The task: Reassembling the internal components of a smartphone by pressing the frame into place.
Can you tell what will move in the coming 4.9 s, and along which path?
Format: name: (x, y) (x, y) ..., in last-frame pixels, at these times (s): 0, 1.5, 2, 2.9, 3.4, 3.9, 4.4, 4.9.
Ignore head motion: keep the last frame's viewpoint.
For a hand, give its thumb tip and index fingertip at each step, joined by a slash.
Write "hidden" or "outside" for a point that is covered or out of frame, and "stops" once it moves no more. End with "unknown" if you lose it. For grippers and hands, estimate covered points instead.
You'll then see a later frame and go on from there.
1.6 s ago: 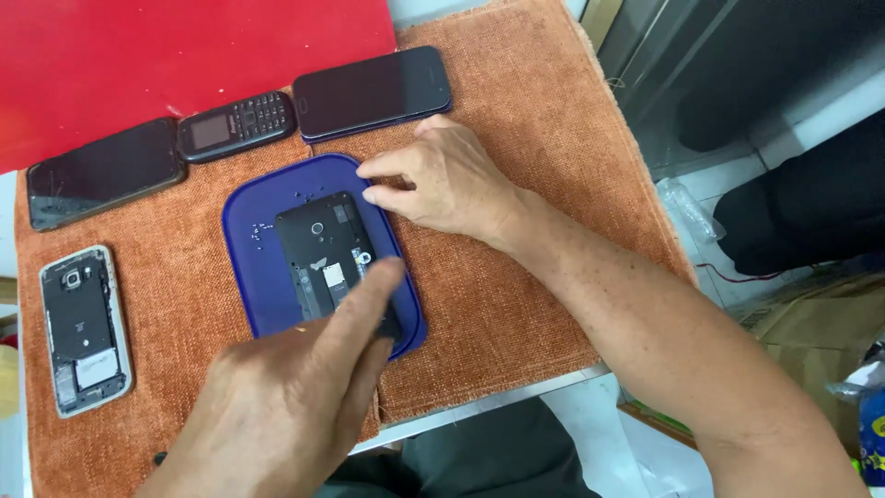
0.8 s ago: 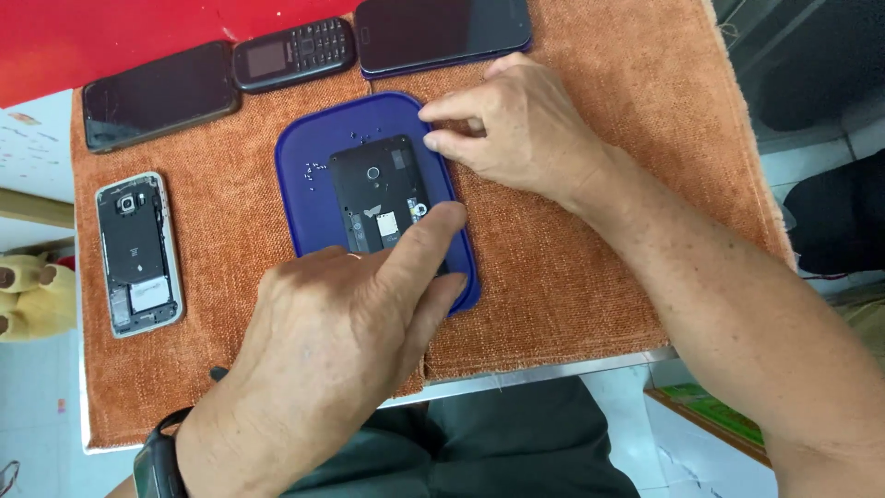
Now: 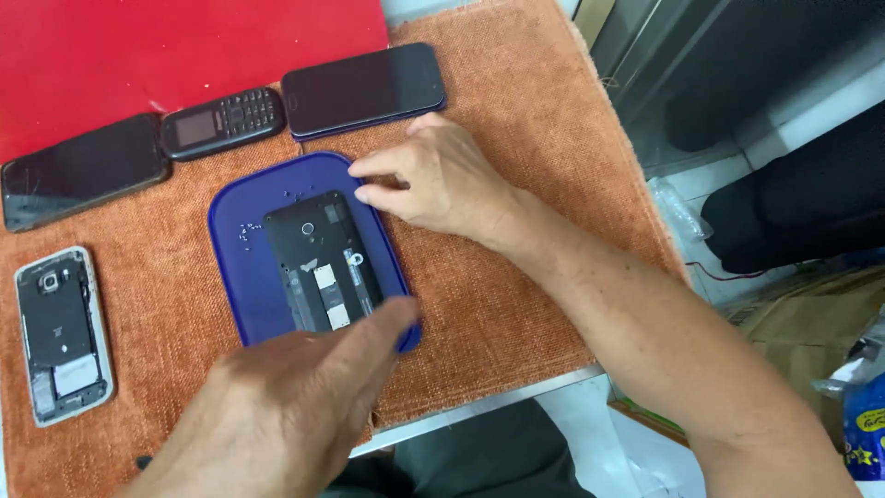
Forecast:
left hand: (378, 379)/(405, 310) (374, 332)/(379, 293) (343, 361)/(397, 299) (364, 362)/(384, 300) (356, 361)/(373, 294) (338, 399)/(410, 326) (357, 357)/(359, 305) (343, 375)/(375, 308)
right hand: (356, 190)/(348, 170) (354, 188)/(342, 168) (354, 186)/(345, 166) (354, 190)/(347, 172) (355, 191)/(347, 168) (359, 206)/(349, 169) (357, 219)/(349, 169) (330, 235)/(318, 198)

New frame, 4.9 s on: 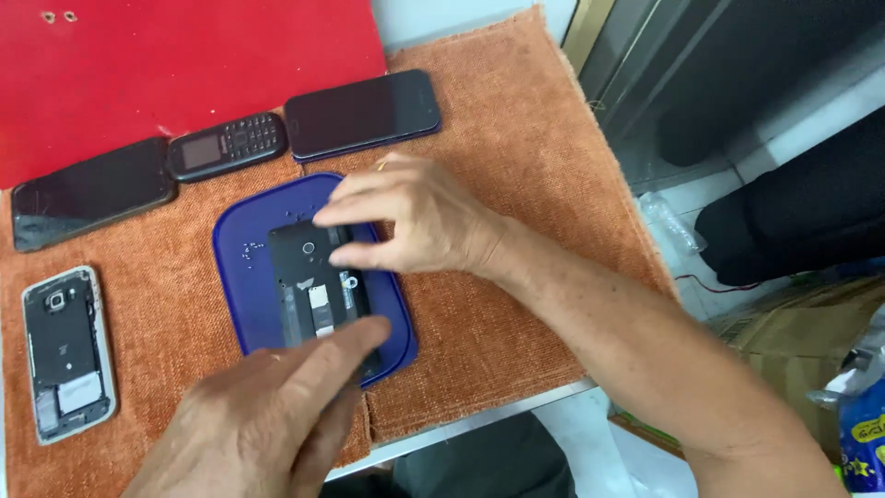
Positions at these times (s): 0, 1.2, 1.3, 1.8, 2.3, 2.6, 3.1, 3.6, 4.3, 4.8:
small brown-handled screwdriver: hidden hidden hidden hidden (194, 282) (224, 209) (226, 188) (127, 321) (305, 344) (297, 349)
left hand: (344, 393)/(374, 328) (352, 374)/(357, 318) (350, 385)/(357, 315) (349, 375)/(334, 326) (243, 262)/(204, 215) (254, 189)/(218, 136) (249, 172)/(223, 122) (134, 295)/(83, 240) (319, 345)/(315, 280) (319, 345)/(324, 280)
right hand: (330, 256)/(319, 221) (338, 274)/(326, 242) (338, 273)/(327, 242) (338, 275)/(327, 241) (341, 189)/(320, 171) (331, 229)/(310, 182) (287, 197)/(283, 186) (332, 169)/(323, 168) (345, 190)/(355, 198) (347, 192)/(364, 202)

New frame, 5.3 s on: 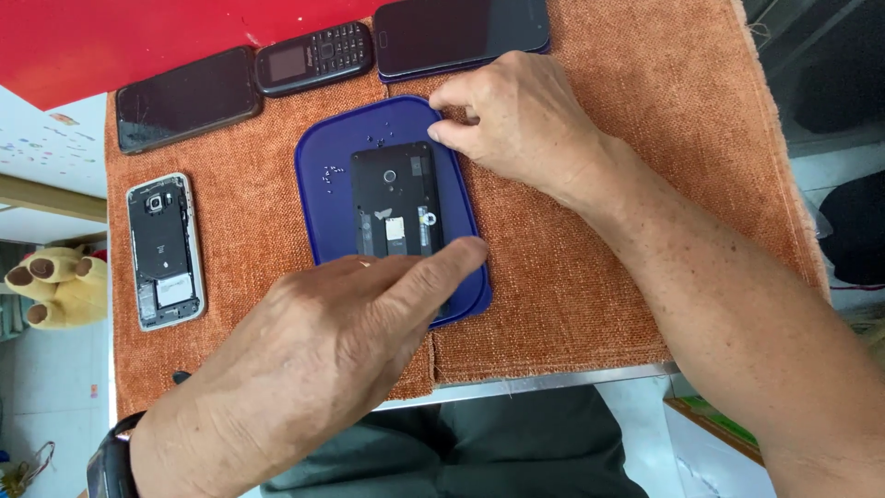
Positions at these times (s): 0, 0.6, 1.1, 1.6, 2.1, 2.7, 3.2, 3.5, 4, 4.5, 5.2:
left hand: (405, 314)/(470, 250) (411, 286)/(446, 223) (403, 283)/(434, 213) (413, 287)/(446, 214) (416, 275)/(434, 216) (431, 257)/(447, 225) (440, 266)/(443, 212) (423, 275)/(442, 209) (436, 259)/(436, 214) (442, 274)/(450, 187) (442, 271)/(445, 192)
right hand: (440, 117)/(439, 119) (440, 116)/(455, 127) (441, 118)/(475, 136) (441, 116)/(477, 135) (438, 119)/(471, 135) (411, 156)/(429, 115) (413, 156)/(427, 112) (413, 157)/(425, 108) (414, 156)/(426, 105) (418, 156)/(427, 107) (418, 147)/(430, 106)

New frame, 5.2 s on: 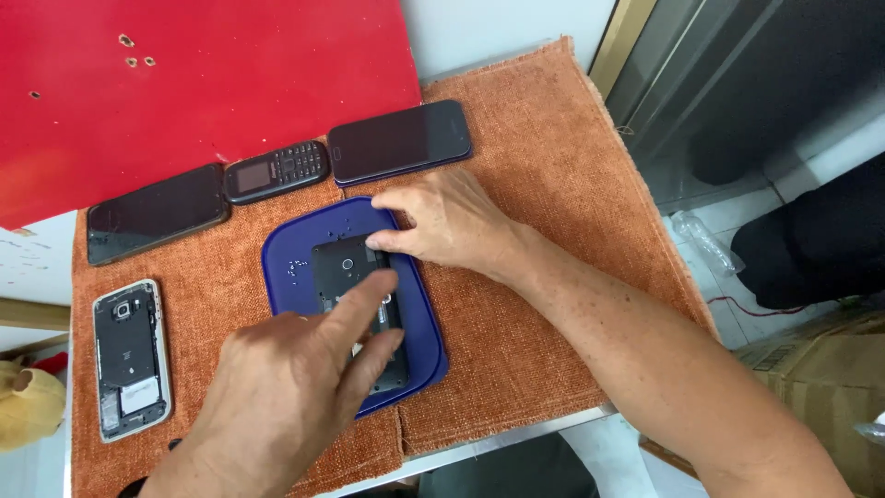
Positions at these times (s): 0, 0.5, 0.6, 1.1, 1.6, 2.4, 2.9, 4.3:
left hand: (394, 346)/(391, 280) (373, 356)/(389, 286) (377, 346)/(381, 292) (375, 340)/(373, 266) (382, 335)/(387, 285) (386, 338)/(390, 304) (387, 332)/(398, 287) (381, 325)/(331, 344)
right hand: (369, 239)/(377, 204) (409, 188)/(441, 216) (404, 191)/(437, 215) (392, 188)/(403, 198) (366, 252)/(376, 206) (371, 249)/(377, 207) (370, 252)/(377, 206) (380, 218)/(410, 218)

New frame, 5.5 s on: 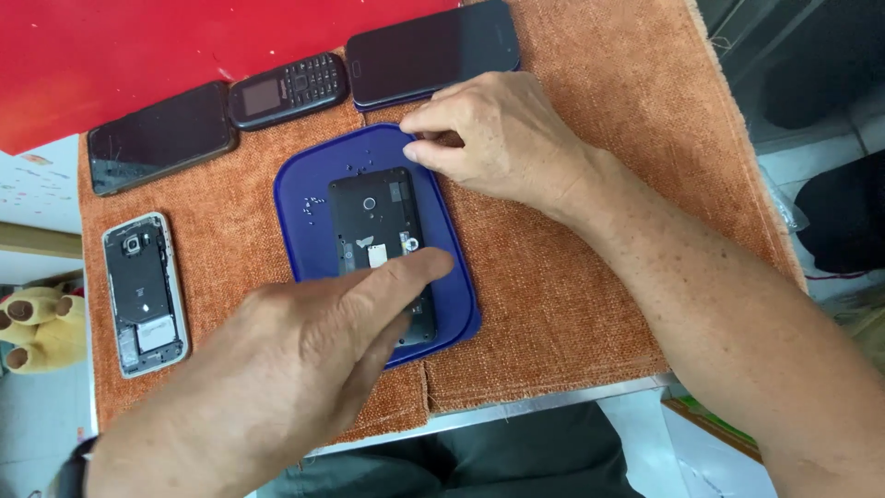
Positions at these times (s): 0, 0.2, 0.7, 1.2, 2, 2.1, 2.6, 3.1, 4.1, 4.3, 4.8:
small brown-handled screwdriver: hidden (387, 302) (407, 302) (378, 294) hidden hidden hidden hidden hidden hidden hidden
left hand: (397, 319)/(439, 261) (403, 318)/(422, 244) (400, 309)/(427, 256) (392, 303)/(391, 273) (415, 280)/(397, 268) (406, 284)/(410, 270) (408, 295)/(430, 250) (406, 292)/(410, 232) (415, 309)/(424, 242) (412, 313)/(435, 233) (406, 313)/(419, 239)
right hand: (411, 143)/(414, 146) (412, 143)/(413, 143) (412, 140)/(406, 137) (418, 139)/(465, 154) (414, 140)/(423, 145) (413, 139)/(430, 148) (414, 139)/(412, 131) (412, 140)/(419, 134) (416, 140)/(408, 130) stops

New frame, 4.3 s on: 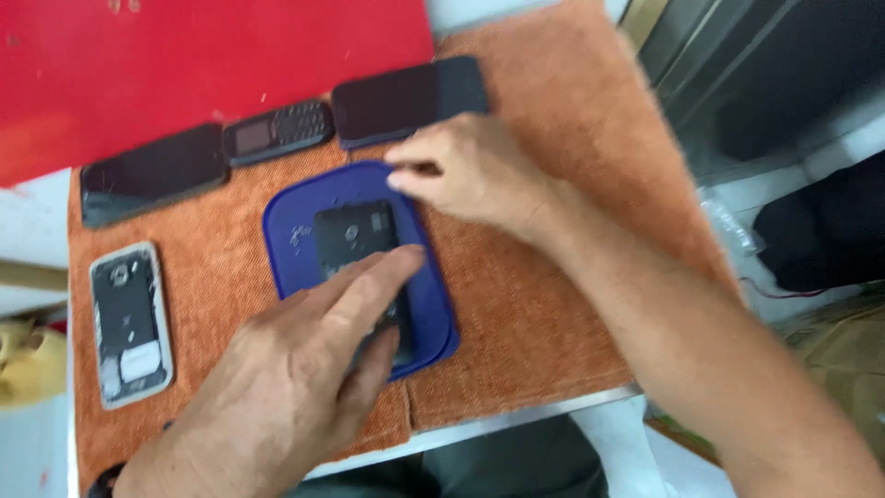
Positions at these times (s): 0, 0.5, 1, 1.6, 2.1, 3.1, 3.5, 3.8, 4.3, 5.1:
left hand: (391, 329)/(411, 255) (385, 329)/(396, 261) (380, 310)/(397, 262) (386, 292)/(390, 249) (411, 321)/(410, 249) (387, 320)/(387, 224) (392, 304)/(385, 260) (398, 298)/(390, 251) (388, 313)/(412, 257) (400, 330)/(400, 270)
right hand: (393, 175)/(384, 160) (390, 171)/(382, 163) (393, 173)/(382, 161) (395, 173)/(397, 173) (400, 169)/(431, 179) (398, 174)/(431, 179) (394, 175)/(397, 174) (390, 174)/(381, 161) (392, 172)/(382, 161) (399, 166)/(435, 176)

